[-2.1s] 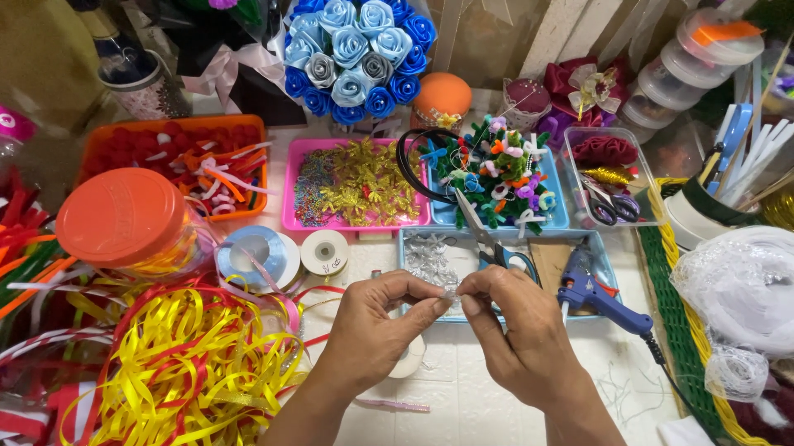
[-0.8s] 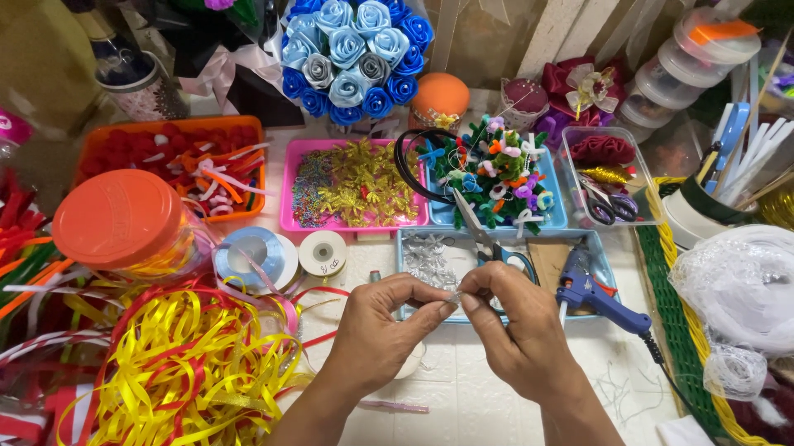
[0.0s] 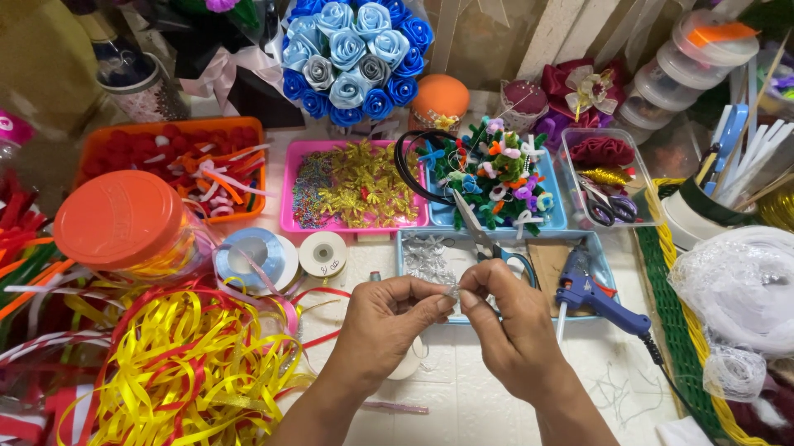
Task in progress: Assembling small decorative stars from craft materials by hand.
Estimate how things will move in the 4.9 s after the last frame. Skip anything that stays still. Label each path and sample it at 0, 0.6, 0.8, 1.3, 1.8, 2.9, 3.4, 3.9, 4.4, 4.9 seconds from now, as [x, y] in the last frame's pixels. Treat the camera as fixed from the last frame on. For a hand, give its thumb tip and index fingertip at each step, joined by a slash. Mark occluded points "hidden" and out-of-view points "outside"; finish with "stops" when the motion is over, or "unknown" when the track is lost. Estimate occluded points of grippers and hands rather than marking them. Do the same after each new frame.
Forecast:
right hand: [466, 294]/[465, 299] [468, 286]/[464, 287] [463, 289]/[458, 282] [462, 290]/[458, 286] [464, 290]/[465, 295] [465, 289]/[466, 296] [464, 290]/[463, 290] [467, 286]/[463, 284] [463, 286]/[464, 289] [470, 284]/[463, 280]

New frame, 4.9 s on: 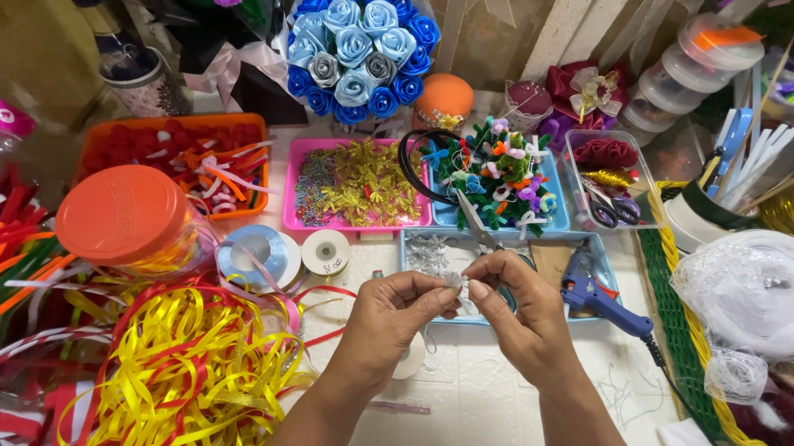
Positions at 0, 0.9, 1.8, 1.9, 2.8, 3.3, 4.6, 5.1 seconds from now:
small silver ribbon star: [458, 282] [441, 275] [444, 278] [445, 282] [442, 306] [443, 304] [457, 284] [454, 283]
left hand: [453, 295]/[456, 289] [435, 280]/[432, 269] [441, 285]/[440, 278] [443, 289]/[442, 283] [440, 316]/[445, 324] [447, 316]/[455, 300] [443, 292]/[446, 281] [446, 293]/[448, 281]
right hand: [476, 284]/[469, 280] [457, 287]/[446, 269] [481, 269]/[470, 283] [488, 266]/[472, 265] [460, 311]/[442, 297] [466, 299]/[460, 295] [473, 284]/[469, 296] [466, 281]/[465, 294]

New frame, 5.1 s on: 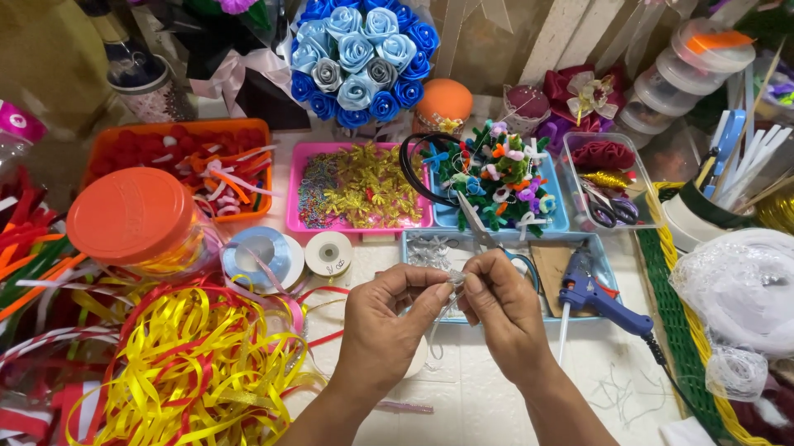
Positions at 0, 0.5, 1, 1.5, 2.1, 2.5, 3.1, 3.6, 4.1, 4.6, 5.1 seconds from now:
small silver ribbon star: [455, 280] [453, 277] [452, 279] [449, 277] [442, 273] [444, 268] [441, 270] [444, 267] stops
left hand: [447, 290]/[449, 278] [444, 285]/[449, 276] [442, 285]/[443, 277] [435, 281]/[447, 268] [433, 275]/[433, 275] [432, 274]/[438, 264] [432, 275]/[433, 274] [430, 276]/[436, 267] [440, 284]/[444, 281] [439, 277]/[444, 264] [441, 279]/[440, 274]
right hand: [467, 278]/[466, 291] [465, 278]/[462, 290] [464, 280]/[463, 291] [460, 278]/[457, 287] [449, 278]/[444, 289] [452, 275]/[448, 282] [447, 277]/[443, 284] [455, 273]/[449, 279] stops

